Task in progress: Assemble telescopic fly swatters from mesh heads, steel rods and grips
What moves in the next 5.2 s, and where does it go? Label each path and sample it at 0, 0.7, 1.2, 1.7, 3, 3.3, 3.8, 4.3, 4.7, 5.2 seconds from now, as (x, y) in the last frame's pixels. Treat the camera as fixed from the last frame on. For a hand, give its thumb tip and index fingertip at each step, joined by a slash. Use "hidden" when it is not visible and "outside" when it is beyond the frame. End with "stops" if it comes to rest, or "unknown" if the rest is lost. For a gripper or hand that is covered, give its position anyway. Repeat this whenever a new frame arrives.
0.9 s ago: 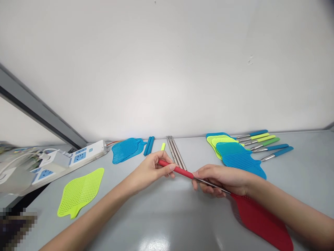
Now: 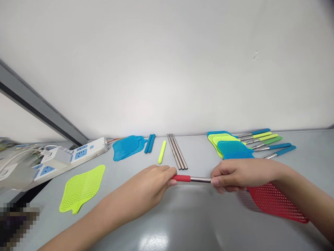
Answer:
red telescopic fly swatter: (232, 183) (230, 193) (229, 198) (226, 194) (211, 172) (213, 176) (210, 174) (208, 174) (204, 175) (197, 185)
left hand: (175, 181)/(171, 191) (181, 200)/(182, 204) (192, 221)/(193, 222) (205, 211)/(204, 222) (195, 195)/(193, 210) (196, 197)/(191, 213) (196, 189)/(189, 207) (195, 189)/(189, 204) (193, 186)/(193, 204) (192, 184)/(194, 216)
right hand: (214, 183)/(224, 196) (206, 193)/(214, 204) (209, 208)/(216, 222) (206, 207)/(216, 222) (228, 143)/(225, 151) (228, 149)/(223, 150) (224, 151)/(220, 147) (223, 150)/(219, 146) (217, 150)/(213, 151) (209, 148)/(207, 157)

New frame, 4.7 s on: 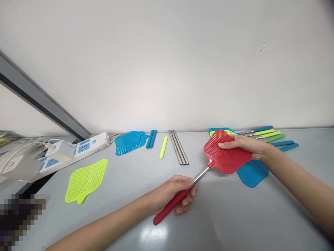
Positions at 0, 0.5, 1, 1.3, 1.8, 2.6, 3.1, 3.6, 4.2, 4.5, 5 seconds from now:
red telescopic fly swatter: (205, 170) (198, 179) (195, 182) (190, 181) (186, 184) (186, 168) (188, 162) (188, 164) (186, 169) (195, 178) (195, 178)
left hand: (194, 180)/(194, 197) (193, 178)/(195, 209) (194, 184)/(195, 198) (191, 181)/(195, 190) (189, 187)/(197, 192) (177, 160)/(196, 164) (177, 158)/(182, 168) (171, 158)/(181, 171) (177, 160)/(178, 179) (188, 169)/(185, 192) (188, 168)/(183, 193)
right hand: (219, 146)/(215, 147) (211, 144)/(209, 153) (213, 136)/(206, 144) (211, 136)/(200, 144) (194, 172)/(193, 180) (195, 179)/(183, 158) (196, 170)/(185, 156) (197, 170)/(191, 174) (195, 169)/(191, 167) (190, 177)/(192, 185) (189, 172)/(200, 193)

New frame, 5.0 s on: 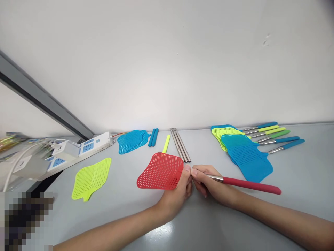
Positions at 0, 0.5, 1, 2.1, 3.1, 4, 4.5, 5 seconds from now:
red telescopic fly swatter: (197, 175) (195, 171) (192, 168) (194, 169) (194, 182) (190, 179) stops
left hand: (190, 166)/(185, 190) (190, 164)/(187, 187) (189, 162)/(185, 184) (181, 160)/(181, 179) (197, 180)/(198, 200) (181, 165)/(186, 196) (191, 173)/(188, 198) (189, 171)/(186, 202)
right hand: (191, 169)/(202, 190) (191, 168)/(204, 180) (192, 167)/(202, 174) (198, 165)/(209, 183) (196, 180)/(205, 202) (194, 176)/(197, 189) (191, 182)/(200, 198) (192, 175)/(205, 199)

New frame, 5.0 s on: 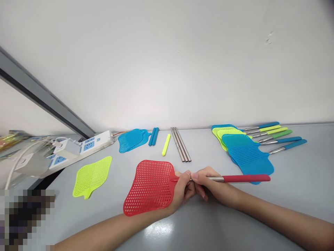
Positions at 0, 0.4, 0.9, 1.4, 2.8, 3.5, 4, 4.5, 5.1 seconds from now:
red telescopic fly swatter: (193, 178) (195, 179) (192, 175) (193, 174) (190, 173) (191, 173) (191, 171) (192, 171) (192, 168)
left hand: (189, 170)/(185, 202) (190, 169)/(185, 197) (188, 165)/(182, 190) (189, 166)/(181, 189) (194, 167)/(189, 197) (194, 167)/(188, 196) (191, 165)/(190, 189) (190, 164)/(189, 187) (186, 161)/(182, 182)
right hand: (192, 175)/(205, 198) (193, 173)/(197, 196) (191, 172)/(197, 190) (193, 171)/(203, 188) (193, 168)/(204, 190) (194, 167)/(204, 189) (194, 167)/(201, 187) (193, 166)/(200, 187) (193, 165)/(201, 182)

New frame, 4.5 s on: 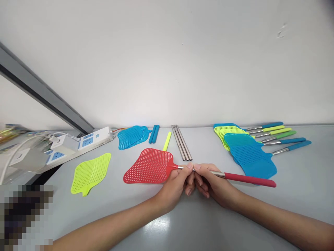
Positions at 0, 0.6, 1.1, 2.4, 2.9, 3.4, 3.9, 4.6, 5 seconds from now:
red telescopic fly swatter: (193, 170) (193, 167) (193, 166) (191, 174) (189, 174) (187, 172) (186, 166) (181, 178) (182, 178)
left hand: (191, 163)/(190, 187) (187, 160)/(183, 181) (186, 159)/(181, 183) (192, 166)/(188, 193) (188, 162)/(182, 194) (189, 165)/(182, 190) (181, 159)/(172, 181) (191, 167)/(187, 193) (192, 167)/(193, 196)
right hand: (195, 165)/(201, 186) (194, 163)/(202, 181) (197, 164)/(208, 178) (194, 170)/(203, 190) (194, 168)/(199, 189) (193, 168)/(209, 176) (198, 160)/(212, 171) (194, 168)/(206, 192) (193, 172)/(203, 199)

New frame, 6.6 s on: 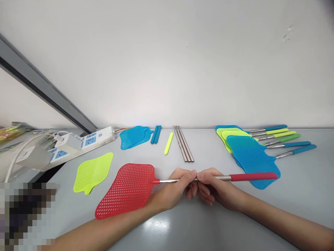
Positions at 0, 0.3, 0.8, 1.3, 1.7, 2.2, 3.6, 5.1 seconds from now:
red telescopic fly swatter: (185, 180) (185, 180) (184, 172) (185, 163) (185, 157) (186, 156) (176, 174) (178, 171)
left hand: (195, 169)/(196, 196) (194, 170)/(195, 197) (193, 164)/(193, 193) (187, 154)/(181, 176) (180, 149)/(173, 168) (177, 147)/(170, 165) (194, 164)/(189, 193) (195, 165)/(190, 188)
right hand: (197, 175)/(210, 194) (197, 174)/(209, 195) (197, 170)/(208, 186) (198, 159)/(211, 172) (201, 156)/(215, 168) (203, 153)/(217, 164) (196, 169)/(207, 190) (196, 169)/(207, 185)

